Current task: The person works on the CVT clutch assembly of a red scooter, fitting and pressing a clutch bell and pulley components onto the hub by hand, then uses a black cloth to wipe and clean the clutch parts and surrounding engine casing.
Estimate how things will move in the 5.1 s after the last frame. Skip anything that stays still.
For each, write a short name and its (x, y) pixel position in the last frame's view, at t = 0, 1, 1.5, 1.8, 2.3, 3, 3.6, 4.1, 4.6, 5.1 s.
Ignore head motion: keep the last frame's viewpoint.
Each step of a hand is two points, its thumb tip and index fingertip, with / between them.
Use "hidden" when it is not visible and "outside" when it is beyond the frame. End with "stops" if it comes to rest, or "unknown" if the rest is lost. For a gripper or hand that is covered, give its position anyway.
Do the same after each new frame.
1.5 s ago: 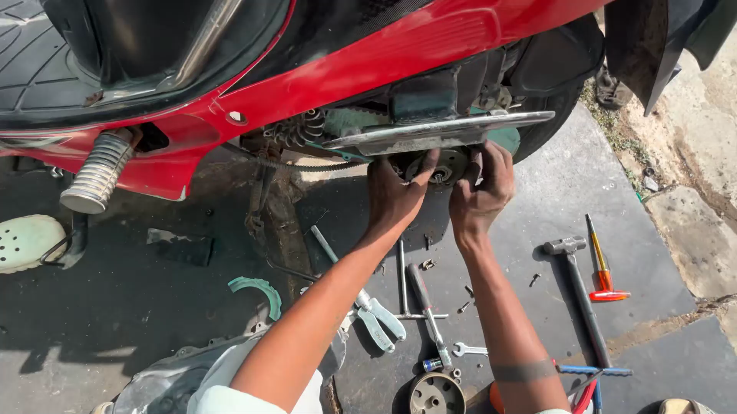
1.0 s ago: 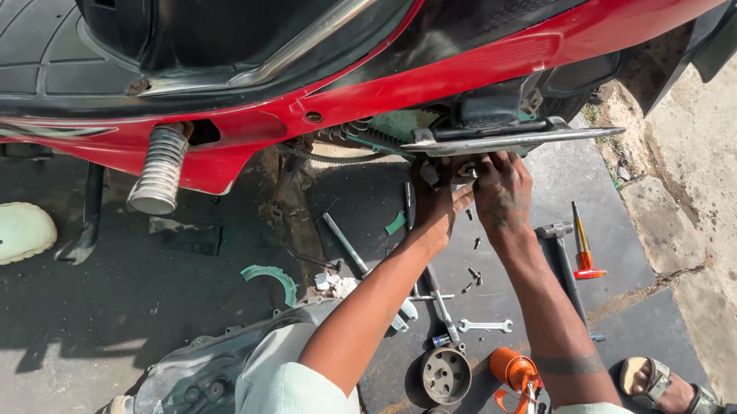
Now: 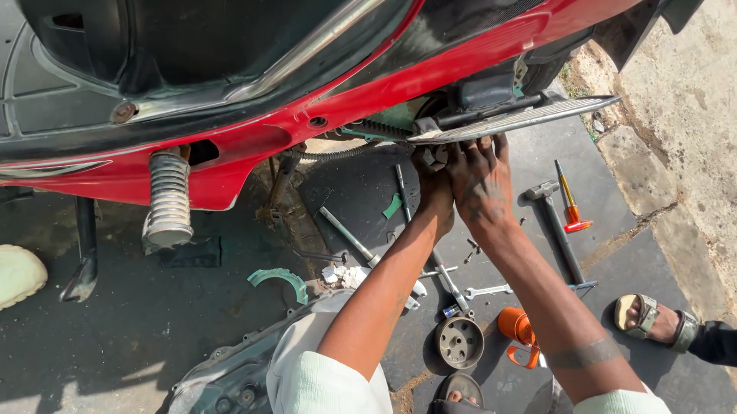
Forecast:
round metal clutch assembly: (447, 153) (468, 135) (460, 140) (458, 141) (454, 137) (458, 143) (452, 136) (453, 132) (453, 127) (435, 126)
left hand: (449, 146)/(428, 138) (463, 132)/(433, 134) (472, 148)/(428, 141) (472, 150)/(431, 141) (470, 155)/(423, 138) (468, 150)/(427, 135) (466, 152)/(431, 147) (598, 111)/(560, 32) (612, 53)/outside (603, 55)/outside
right hand: (462, 161)/(456, 130) (500, 128)/(496, 113) (482, 134)/(472, 126) (480, 143)/(474, 130) (470, 147)/(466, 142) (476, 143)/(470, 128) (475, 128)/(467, 118) (475, 121)/(479, 98) (474, 113)/(465, 104) (462, 109)/(457, 95)

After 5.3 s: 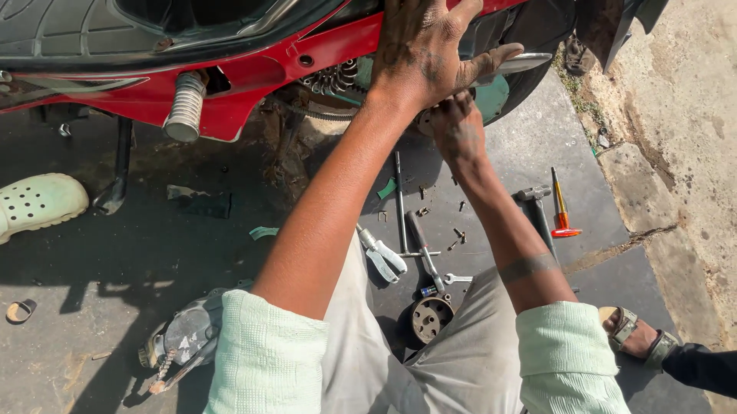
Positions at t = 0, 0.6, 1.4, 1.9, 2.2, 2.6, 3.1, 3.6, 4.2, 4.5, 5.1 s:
round metal clutch assembly: (425, 121) (439, 121) (446, 126) (452, 130) (451, 128) (454, 128) (454, 130) (443, 130) (437, 136) (443, 133) (454, 136)
left hand: (520, 61)/(486, 7) (524, 61)/(491, 11) (526, 67)/(483, 29) unknown
right hand: (438, 110)/(437, 102) (452, 111)/(447, 107) (440, 139)/(427, 127) (473, 120)/(470, 91) (465, 114)/(460, 98) (457, 112)/(461, 106) (463, 120)/(464, 101) (465, 125)/(454, 112) (456, 130)/(444, 114) (447, 131)/(435, 116) (466, 122)/(462, 105)

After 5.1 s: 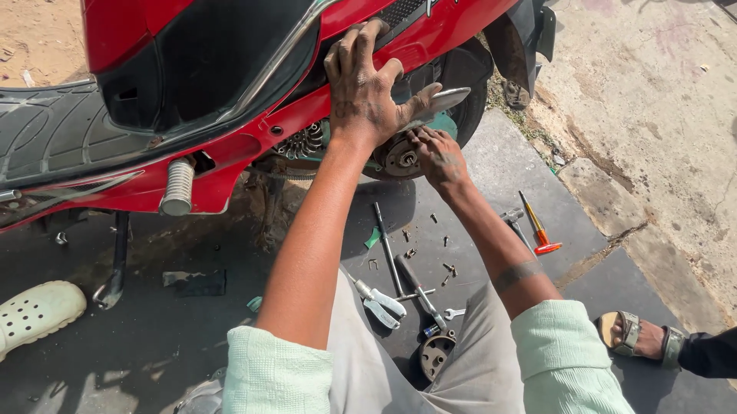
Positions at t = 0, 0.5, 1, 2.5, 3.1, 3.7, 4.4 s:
round metal clutch assembly: (404, 158) (407, 155) (407, 155) (389, 161) (388, 159) (409, 147) (410, 146)
small dark abrasive cloth: hidden (453, 163) (432, 186) hidden hidden hidden hidden
right hand: (415, 144)/(407, 131) (461, 166)/(473, 145) (439, 187)/(431, 180) (400, 142)/(397, 137) (401, 150)/(394, 133) (380, 166)/(373, 141) (395, 157)/(389, 150)

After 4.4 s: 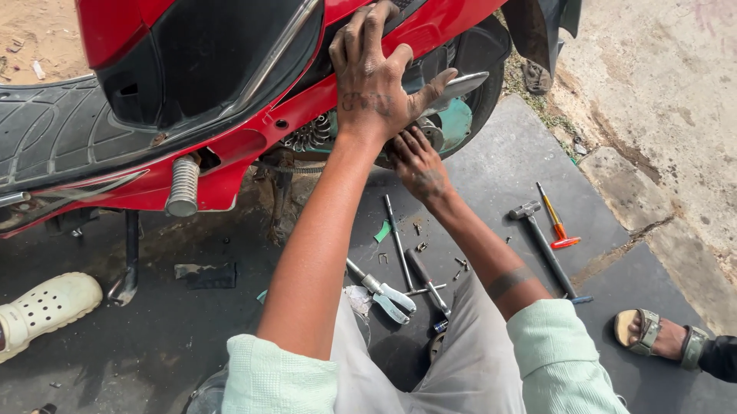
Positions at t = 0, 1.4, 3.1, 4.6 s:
round metal clutch assembly: (424, 136) (427, 148) (427, 148) (409, 152)
small dark abrasive cloth: hidden (445, 162) (430, 156) (414, 173)
left hand: (456, 75)/(407, 61) (464, 122)/(416, 83) (443, 116)/(453, 73) (395, 178)/(432, 138)
right hand: (408, 147)/(402, 140) (451, 165)/(450, 155) (430, 160)/(437, 139) (422, 171)/(421, 160)

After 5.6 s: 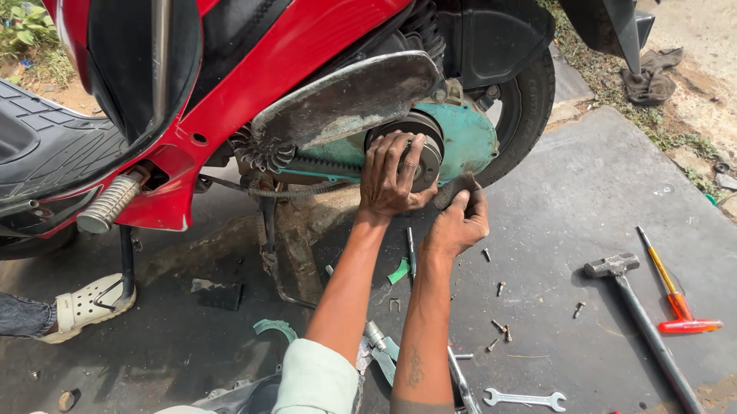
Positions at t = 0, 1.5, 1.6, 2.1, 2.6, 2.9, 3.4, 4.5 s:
round metal clutch assembly: (415, 164) (415, 165) (413, 168) (415, 159) (399, 160) (400, 166) stops
small dark abrasive cloth: (456, 190) (441, 163) (439, 163) (448, 161) hidden hidden hidden hidden
left hand: (437, 179)/(426, 137) (430, 177)/(413, 142) (434, 179)/(411, 146) (422, 190)/(391, 137) (387, 186)/(379, 141) (390, 185)/(380, 142) (397, 188)/(388, 148) (393, 188)/(387, 146)
right hand: (465, 190)/(465, 174) (429, 171)/(441, 157) (429, 170)/(438, 158) (442, 164)/(453, 146) (416, 152)/(402, 122) (412, 150)/(395, 128) (429, 148)/(411, 134) (427, 153)/(403, 134)

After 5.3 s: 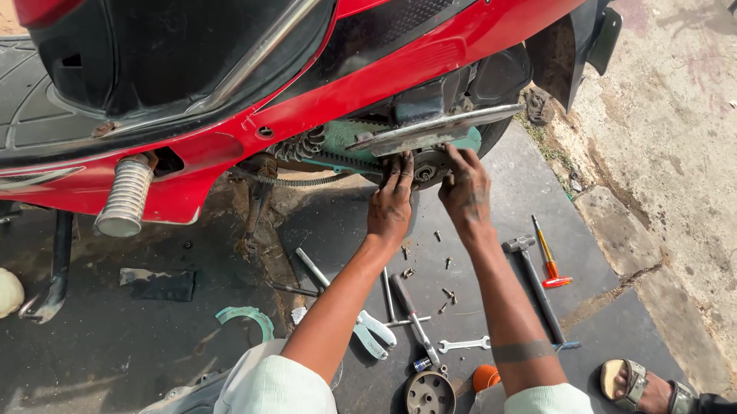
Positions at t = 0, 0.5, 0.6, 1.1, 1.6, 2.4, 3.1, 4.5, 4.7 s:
round metal clutch assembly: (426, 170) (433, 174) (432, 171) stops
left hand: (403, 185)/(408, 151) (405, 185)/(410, 149) (406, 182)/(409, 148) (432, 186)/(411, 151) (416, 171)/(420, 142) (423, 170)/(426, 145) (417, 167)/(423, 146) (410, 166)/(421, 140) (411, 165)/(419, 141)
right hand: (449, 175)/(446, 141) (451, 153)/(444, 141) (460, 152)/(448, 139) (468, 154)/(461, 138) (462, 160)/(457, 135) (459, 159)/(449, 146) (460, 152)/(447, 141) (462, 155)/(456, 135) (459, 166)/(452, 143)

